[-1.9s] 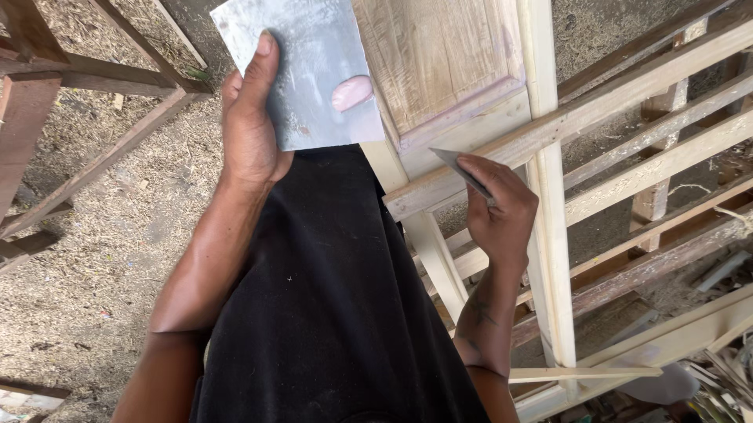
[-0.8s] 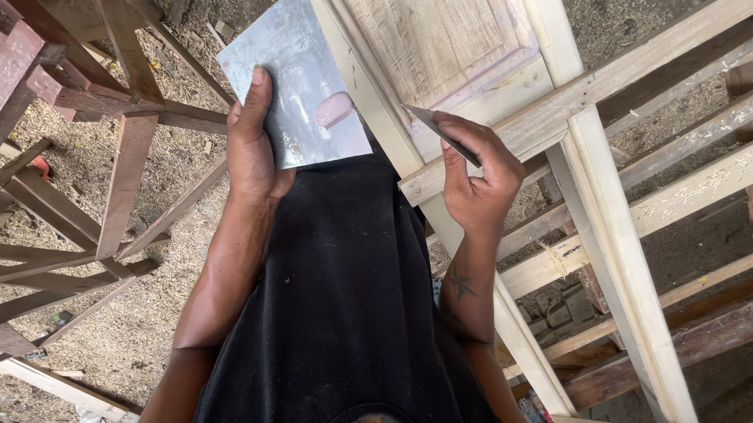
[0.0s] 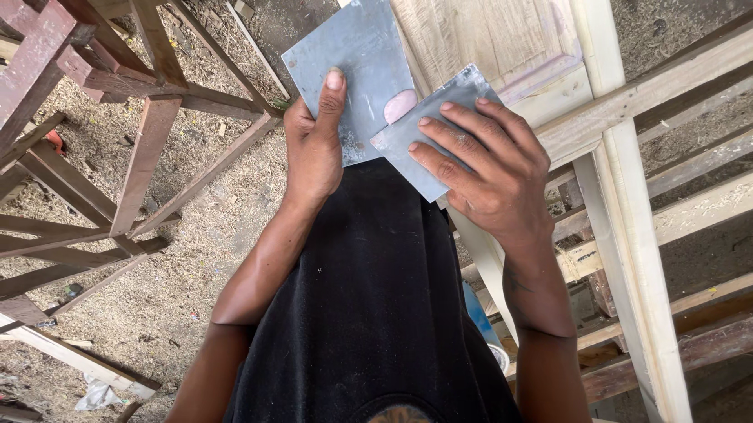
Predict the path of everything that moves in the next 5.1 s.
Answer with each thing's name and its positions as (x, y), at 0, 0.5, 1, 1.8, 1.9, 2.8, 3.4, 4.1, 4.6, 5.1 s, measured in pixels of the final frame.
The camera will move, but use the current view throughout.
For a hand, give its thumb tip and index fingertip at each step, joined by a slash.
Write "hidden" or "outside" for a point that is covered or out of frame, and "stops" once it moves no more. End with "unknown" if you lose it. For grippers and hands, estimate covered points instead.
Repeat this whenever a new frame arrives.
large metal plate with pink filler: (355, 80) outside outside outside outside outside outside outside outside outside
small metal scraper blade: (438, 132) (469, 124) outside outside outside outside outside outside outside outside
left hand: (333, 77)/(360, 91) outside outside outside outside outside outside outside outside outside
right hand: (432, 147)/(415, 152) (472, 118)/(464, 107) outside outside outside outside outside outside outside outside

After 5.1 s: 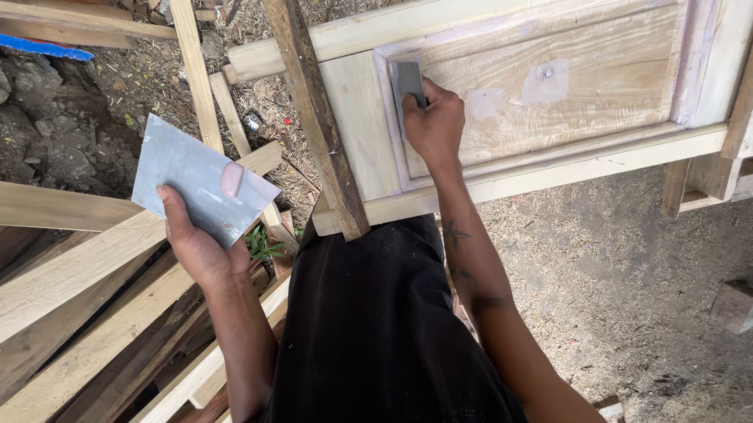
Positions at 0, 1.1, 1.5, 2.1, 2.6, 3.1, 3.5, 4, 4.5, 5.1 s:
large metal plate with pink filler: (200, 181) (213, 182) (190, 177) (217, 180) (213, 181) (209, 182) (223, 189) (231, 200) (266, 200) (136, 240)
small metal scraper blade: (406, 92) (396, 94) (409, 125) (405, 96) (409, 123) (407, 117) (361, 179) (397, 184) (357, 237) (357, 146)
left hand: (160, 193)/(179, 173) (177, 189)/(190, 168) (165, 176)/(166, 153) (197, 174)/(192, 157) (193, 177)/(191, 162) (190, 177)/(182, 164) (195, 188)/(205, 173) (199, 218)/(209, 190) (244, 212)/(281, 220) (101, 265)/(131, 225)
right hand: (411, 95)/(406, 81) (398, 116)/(396, 85) (411, 140)/(408, 114) (398, 128)/(413, 86) (412, 156)/(419, 109) (398, 150)/(410, 104) (379, 200)/(363, 166) (398, 199)/(396, 186) (356, 260)/(347, 265) (382, 140)/(348, 146)

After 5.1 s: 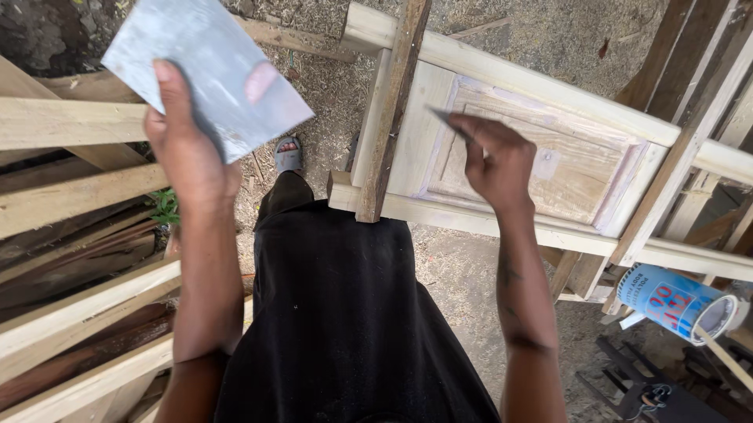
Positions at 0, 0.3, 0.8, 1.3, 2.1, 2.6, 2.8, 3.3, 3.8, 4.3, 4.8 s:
large metal plate with pink filler: (206, 73) (166, 91) (187, 100) (203, 101) (212, 107) (249, 96) (305, 99) (353, 113) (240, 76) (233, 104) (238, 103)
small metal scraper blade: (453, 126) (438, 81) (447, 90) (444, 95) (456, 88) (431, 123) (449, 155) (422, 182) (456, 59) (441, 63) (449, 82)
left hand: (161, 67)/(199, 55) (118, 97)/(150, 76) (141, 102)/(167, 85) (158, 101)/(184, 87) (169, 104)/(192, 89) (209, 93)/(233, 76) (266, 94)/(296, 92) (334, 118)/(351, 142) (194, 75)/(223, 57) (193, 99)/(214, 88) (196, 97)/(216, 86)
right hand: (473, 132)/(450, 120) (457, 94)/(438, 79) (441, 112)/(425, 81) (441, 122)/(421, 88) (450, 112)/(437, 75) (446, 142)/(429, 114) (443, 159)/(443, 150) (416, 199)/(402, 193) (471, 73)/(450, 52) (462, 79)/(443, 59) (446, 104)/(432, 69)

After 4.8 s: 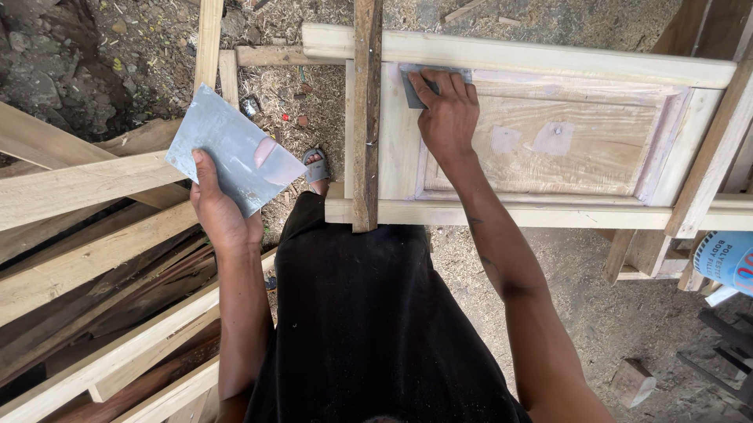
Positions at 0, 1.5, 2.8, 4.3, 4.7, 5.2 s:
large metal plate with pink filler: (233, 152) (248, 155) (261, 147) (275, 165) (270, 168) (271, 160)
small metal scraper blade: (433, 86) (426, 61) (412, 119) (427, 86) (424, 92) (413, 128)
left hand: (193, 157)/(213, 140) (212, 157)/(230, 143) (223, 147)/(243, 123) (244, 162)/(253, 145) (240, 163)/(250, 143) (239, 157)/(252, 138)
right hand: (435, 107)/(413, 77) (449, 68)/(422, 56) (433, 142)/(408, 105) (426, 101)/(405, 73) (419, 108)/(398, 76) (438, 132)/(409, 113)

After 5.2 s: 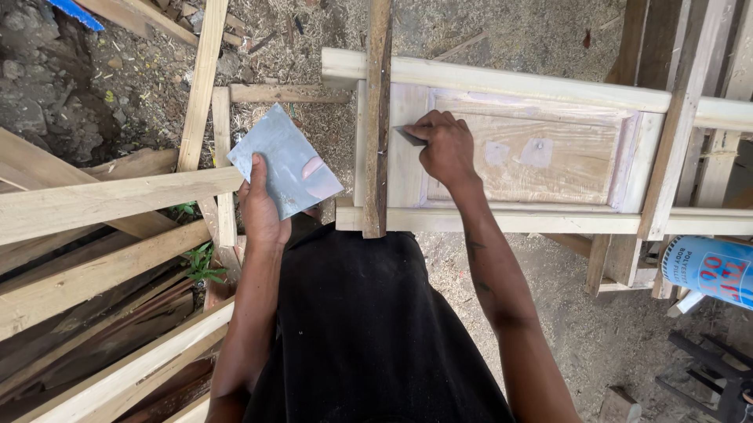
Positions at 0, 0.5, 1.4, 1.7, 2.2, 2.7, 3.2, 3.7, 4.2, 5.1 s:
large metal plate with pink filler: (284, 162) (313, 131) (322, 130) (341, 123) (230, 108) (234, 132) (248, 139) (254, 135) (249, 146) (263, 146)
small metal scraper blade: (412, 134) (432, 175) (444, 197) (412, 216) (454, 113) (429, 81) (396, 101) (421, 101) (411, 110) (385, 94)
left hand: (255, 157)/(264, 143) (277, 139)/(303, 118) (286, 140)/(312, 123) (318, 134)/(341, 132) (189, 124)/(210, 97) (196, 136)/(215, 123) (214, 140)/(230, 128) (222, 134)/(234, 122) (216, 143)/(229, 133) (238, 141)/(239, 135)
right hand: (435, 137)/(408, 120) (435, 190)/(441, 174) (427, 208)/(427, 210) (407, 233)/(397, 238) (448, 121)/(446, 114) (434, 94)/(432, 73) (410, 124)/(391, 93) (438, 129)/(425, 93) (428, 138)/(410, 105) (396, 116)/(382, 86)

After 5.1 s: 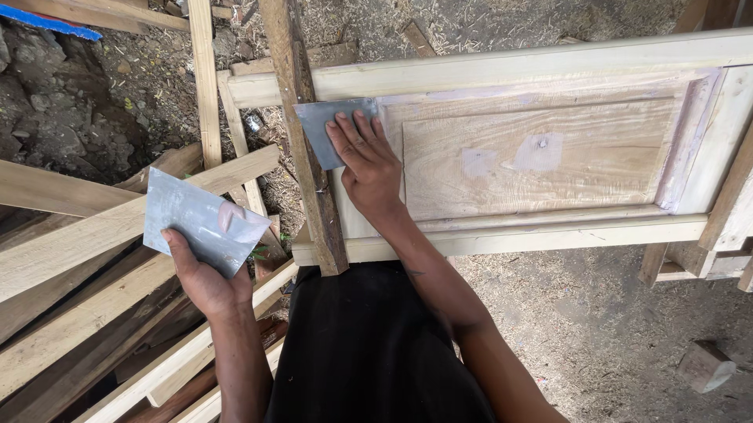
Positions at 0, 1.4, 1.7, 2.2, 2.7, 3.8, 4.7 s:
large metal plate with pink filler: (202, 222) (193, 229) (196, 227) (220, 216) (239, 221) (190, 243) (209, 243)
small metal scraper blade: (338, 130) (397, 121) (388, 136) (424, 183) (358, 319) (396, 152) (402, 113)
left hand: (164, 238)/(179, 210) (155, 252)/(178, 217) (156, 248)/(180, 214) (182, 237)/(215, 202) (195, 252)/(227, 203) (144, 273)/(170, 220) (167, 264)/(191, 217)
right hand: (357, 151)/(329, 125) (410, 124)/(388, 113) (407, 144)/(380, 138) (419, 189)/(417, 183) (356, 325)/(362, 329) (427, 169)/(395, 150) (422, 135)/(394, 111)

